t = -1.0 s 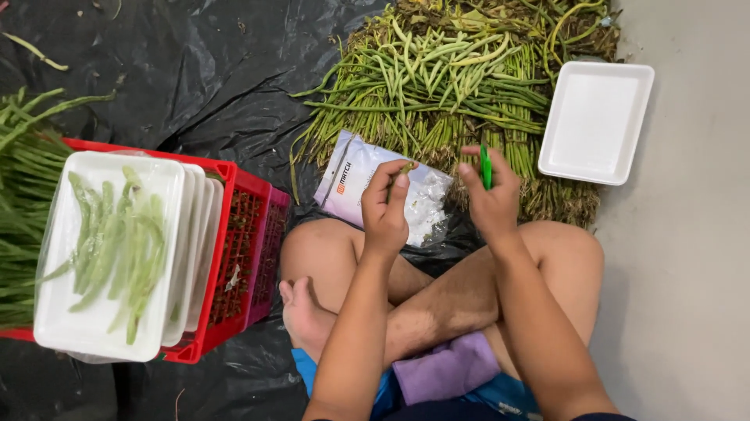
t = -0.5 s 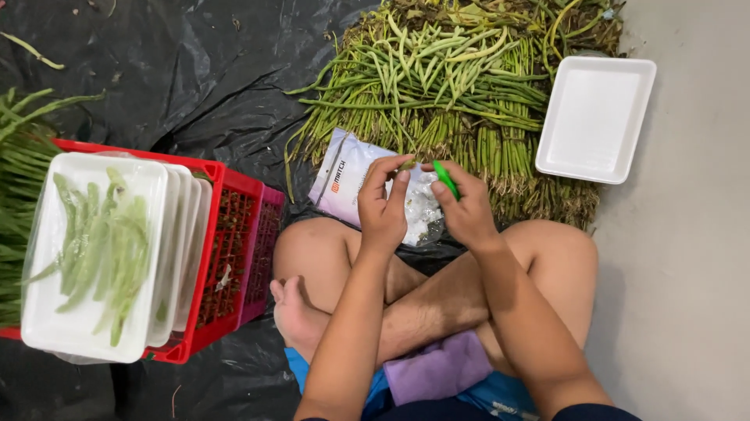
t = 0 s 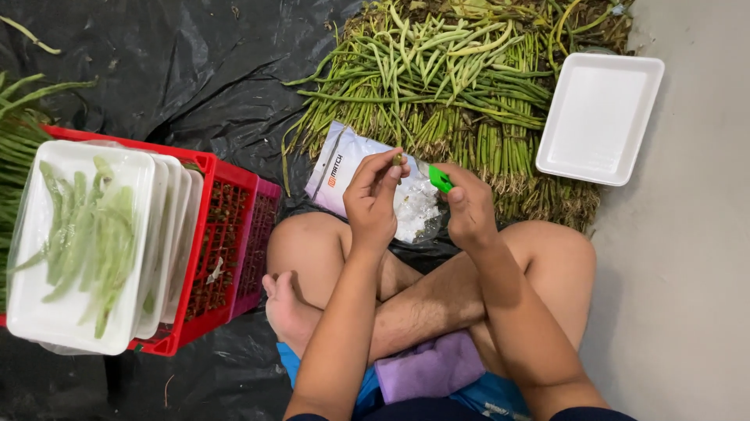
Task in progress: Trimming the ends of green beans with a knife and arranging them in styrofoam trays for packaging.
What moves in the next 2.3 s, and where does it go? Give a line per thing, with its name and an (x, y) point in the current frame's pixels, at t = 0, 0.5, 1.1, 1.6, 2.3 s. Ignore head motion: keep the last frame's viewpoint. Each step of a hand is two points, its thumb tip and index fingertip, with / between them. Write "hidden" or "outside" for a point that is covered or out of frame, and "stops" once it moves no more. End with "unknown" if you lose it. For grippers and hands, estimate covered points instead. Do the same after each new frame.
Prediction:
right hand: (461, 183)/(422, 166) (451, 185)/(418, 172) (438, 186)/(422, 171) (432, 190)/(429, 168) (426, 190)/(427, 171)

